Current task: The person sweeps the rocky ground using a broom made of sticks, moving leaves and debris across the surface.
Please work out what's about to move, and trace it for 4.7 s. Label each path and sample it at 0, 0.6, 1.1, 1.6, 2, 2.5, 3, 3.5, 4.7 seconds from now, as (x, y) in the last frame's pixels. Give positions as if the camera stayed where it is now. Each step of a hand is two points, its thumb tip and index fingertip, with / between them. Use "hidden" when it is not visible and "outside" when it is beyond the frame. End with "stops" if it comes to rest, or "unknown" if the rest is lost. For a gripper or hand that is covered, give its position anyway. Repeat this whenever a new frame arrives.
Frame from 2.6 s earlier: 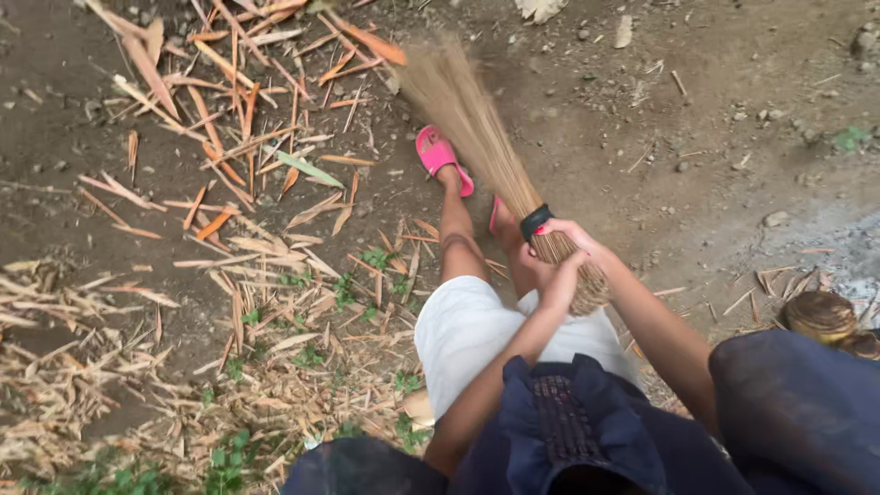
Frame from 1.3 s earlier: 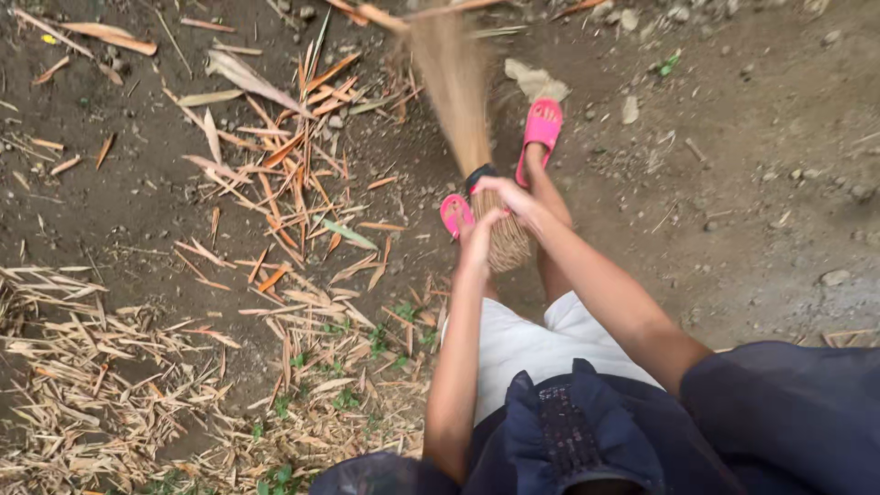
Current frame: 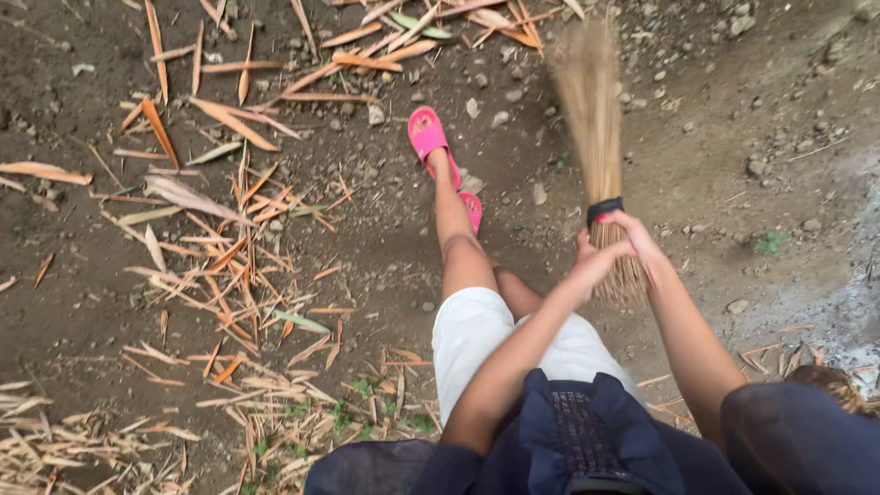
stick broom: (597, 158) (640, 80) (560, 28) (386, 78) outside outside outside outside outside
left hand: (631, 247)/(590, 226) (686, 146)/(620, 143) (647, 95)/(577, 108) (477, 123)/(437, 128) (543, 28)/(529, 36) outside/(574, 27) outside outside outside
right hand: (602, 214)/(591, 214) (654, 123)/(633, 120) (601, 87)/(586, 90) (436, 132)/(432, 141) (521, 26)/(512, 39) (595, 19)/(584, 34) outside outside outside

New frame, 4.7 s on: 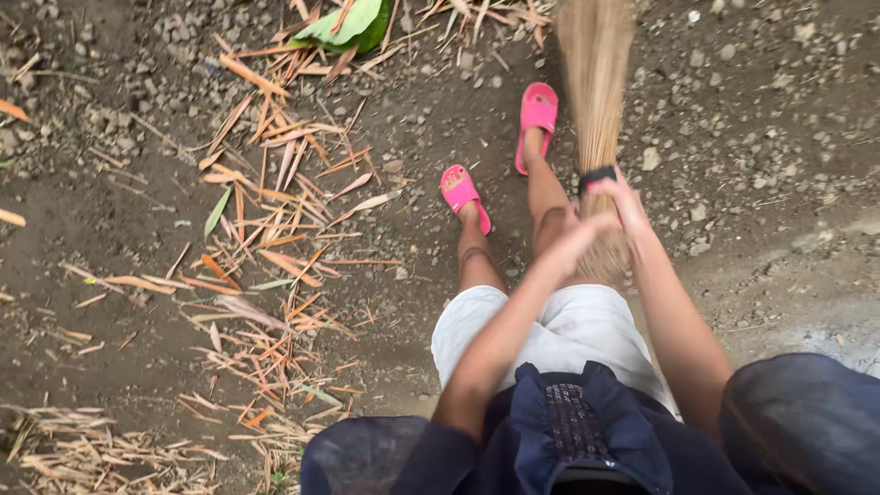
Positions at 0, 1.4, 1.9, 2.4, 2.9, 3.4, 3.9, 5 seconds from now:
stick broom: (597, 131) outside outside outside outside outside outside outside
left hand: (611, 217)/(588, 203) (725, 28)/(646, 53) outside/(721, 5) outside outside outside outside outside
right hand: (593, 186)/(593, 166) (677, 19)/(663, 5) outside outside outside outside outside outside

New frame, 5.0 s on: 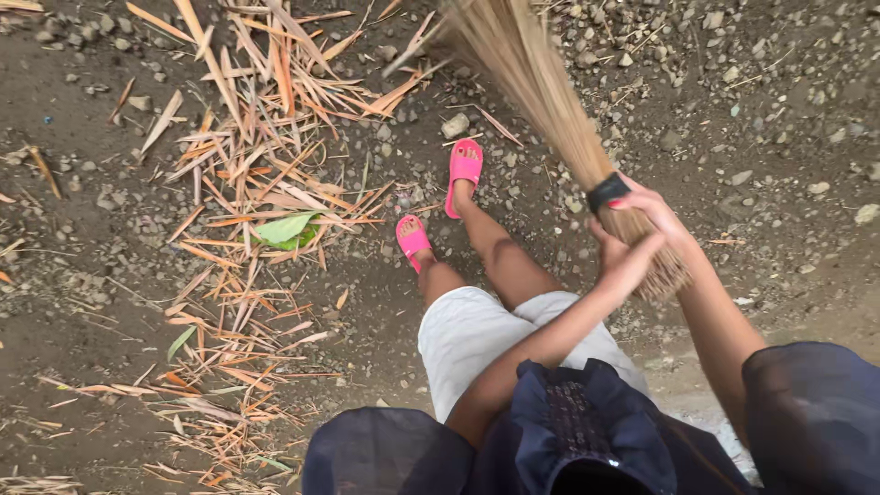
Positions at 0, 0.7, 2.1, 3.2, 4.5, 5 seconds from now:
stick broom: (572, 140) (535, 126) outside outside outside outside
left hand: (655, 234)/(597, 210) (594, 207)/(543, 198) (554, 14)/(515, 31) outside outside outside
right hand: (614, 201)/(607, 170) (561, 179)/(550, 152) outside outside outside outside

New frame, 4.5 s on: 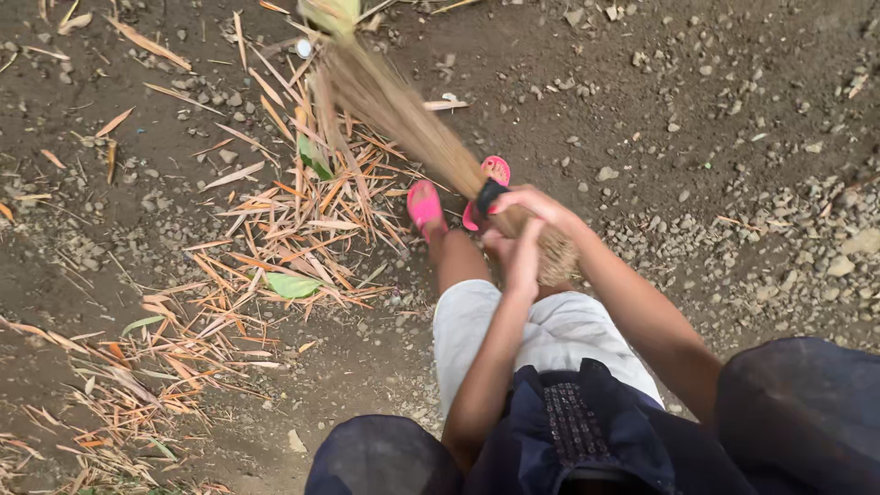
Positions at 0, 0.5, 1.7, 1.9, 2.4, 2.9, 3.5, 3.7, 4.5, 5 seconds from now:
stick broom: (447, 158) (523, 60) outside outside outside outside outside outside outside outside
left hand: (537, 225)/(507, 227) (569, 145)/(541, 152) outside outside outside outside outside outside outside unknown
right hand: (500, 206)/(493, 205) (548, 123)/(542, 128) outside outside outside outside outside outside outside outside

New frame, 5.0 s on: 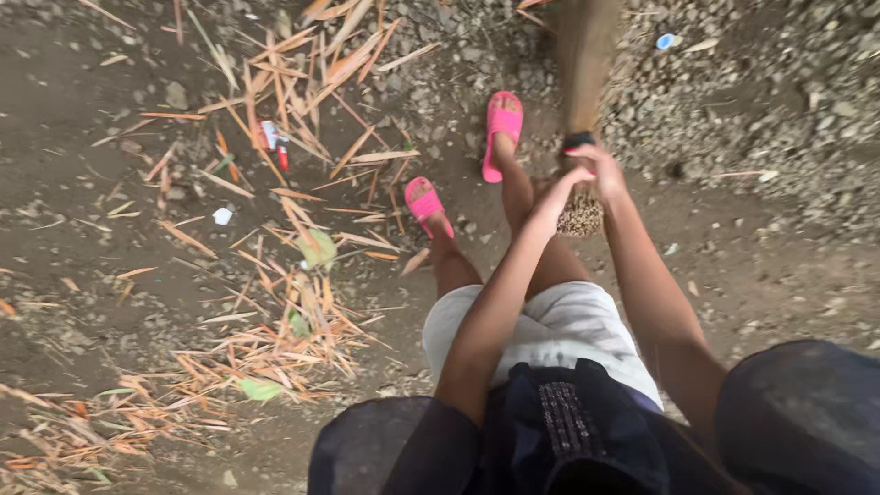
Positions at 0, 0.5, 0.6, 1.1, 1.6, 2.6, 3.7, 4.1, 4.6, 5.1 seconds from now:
stick broom: (582, 107) (617, 30) (555, 30) (477, 84) outside outside (312, 56) outside (399, 207) (309, 164)
left hand: (588, 180)/(587, 185) (632, 117)/(626, 115) (588, 103)/(554, 101) (523, 156)/(524, 155) (541, 49)/(520, 78) outside outside outside (416, 122)/(423, 111) (386, 152)/(382, 154)
right hand: (577, 160)/(576, 144) (610, 98)/(609, 75) (562, 94)/(557, 76) (506, 144)/(504, 141) (512, 29)/(523, 5) outside outside/(368, 7) outside (403, 172)/(412, 154) (368, 162)/(362, 154)

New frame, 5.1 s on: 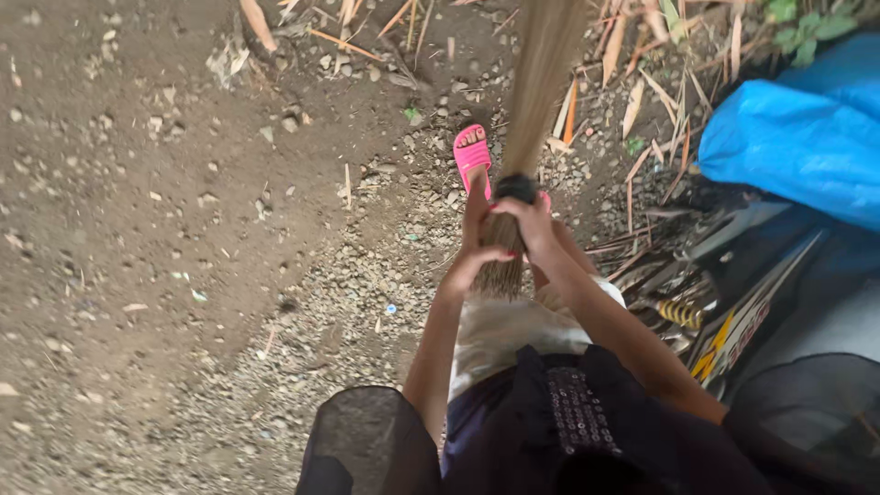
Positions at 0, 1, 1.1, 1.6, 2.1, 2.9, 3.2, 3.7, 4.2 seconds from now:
stick broom: (525, 144) (344, 133) (364, 114) (310, 13) outside outside outside outside outside
left hand: (509, 252)/(488, 207) (439, 176)/(408, 175) (454, 149)/(445, 148) (421, 106)/(393, 110) (450, 63)/(433, 43) outside outside outside outside
right hand: (498, 206)/(501, 194) (404, 162)/(396, 165) (417, 122)/(405, 124) (354, 48)/(359, 28) (434, 48)/(437, 37) outside outside outside outside

